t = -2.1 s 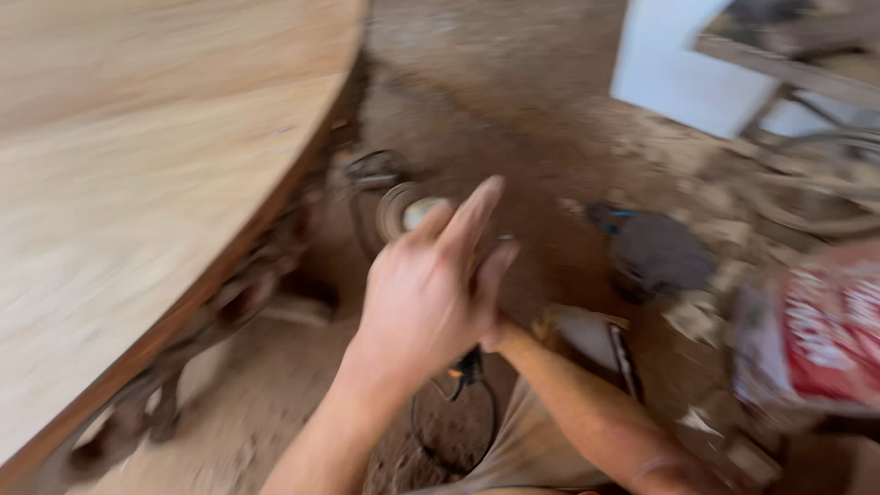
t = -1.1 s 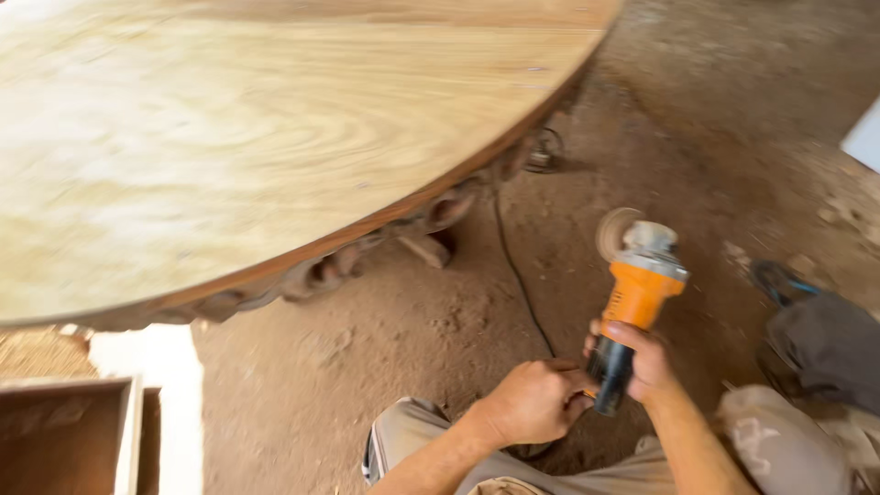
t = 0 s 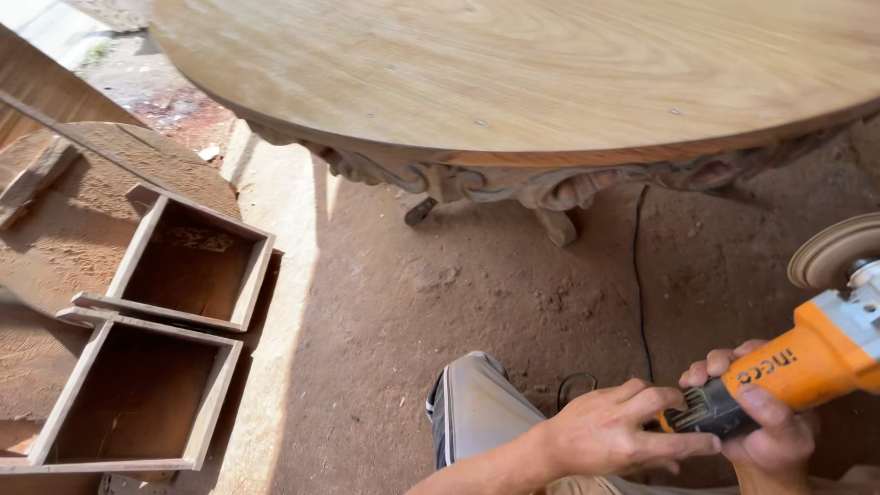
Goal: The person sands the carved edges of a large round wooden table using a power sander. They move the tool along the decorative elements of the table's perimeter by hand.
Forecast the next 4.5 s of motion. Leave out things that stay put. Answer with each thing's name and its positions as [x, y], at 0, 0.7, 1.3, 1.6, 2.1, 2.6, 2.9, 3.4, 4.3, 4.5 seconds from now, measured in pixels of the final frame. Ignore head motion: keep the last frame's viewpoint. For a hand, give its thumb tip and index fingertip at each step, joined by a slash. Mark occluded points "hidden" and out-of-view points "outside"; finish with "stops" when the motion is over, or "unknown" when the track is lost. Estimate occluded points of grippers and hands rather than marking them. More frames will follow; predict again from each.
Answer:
orange and grey angle grinder with sanding disc: [822, 352] [410, 251] [418, 255] [429, 258] [449, 257] [466, 261] [502, 253] [478, 254] [584, 255] [499, 275]
left hand: [673, 463]/[706, 450] [414, 299]/[458, 274] [411, 307]/[463, 282] [418, 308]/[468, 283] [438, 308]/[480, 284] [460, 307]/[495, 287] [484, 309]/[512, 285] [467, 305]/[498, 283] [566, 307]/[561, 279] [520, 315]/[534, 299]
right hand: [754, 390]/[740, 361] [431, 311]/[448, 264] [442, 312]/[457, 274] [444, 315]/[458, 276] [461, 315]/[474, 277] [464, 313]/[479, 276] [479, 310]/[492, 288] [467, 309]/[479, 274] [540, 309]/[545, 278] [506, 319]/[515, 282]

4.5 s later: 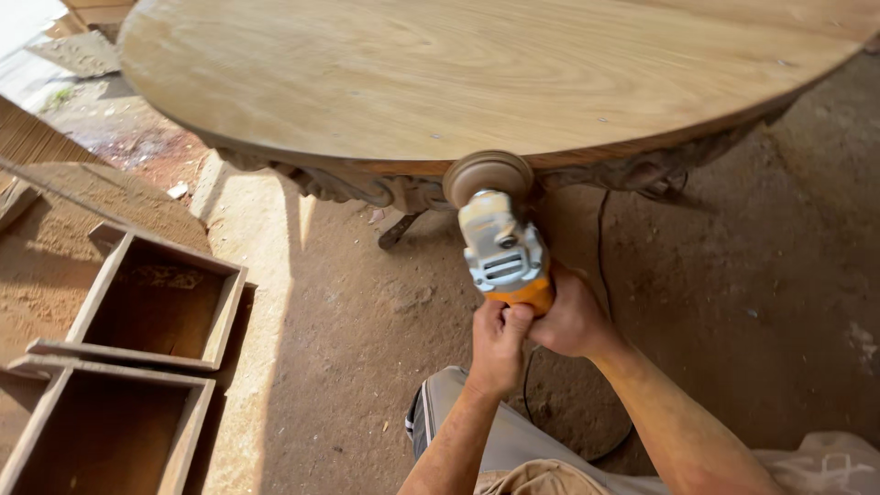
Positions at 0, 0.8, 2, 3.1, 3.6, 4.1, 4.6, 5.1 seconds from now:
orange and grey angle grinder with sanding disc: [509, 268] [874, 311] [704, 342] [580, 244] [273, 374] [475, 386] [570, 356] [727, 322]
left hand: [535, 305]/[543, 290] [767, 441]/[797, 362] [526, 214]/[507, 179] outside/[541, 367] [254, 420]/[306, 461] [464, 423]/[483, 461] [588, 375]/[588, 416] [730, 329]/[705, 351]
right hand: [518, 311]/[524, 275] [802, 358]/[780, 322] [702, 344]/[684, 365] [562, 351]/[544, 352] [223, 431]/[282, 393] [448, 432]/[463, 401] [581, 397]/[574, 369] [714, 441]/[694, 398]

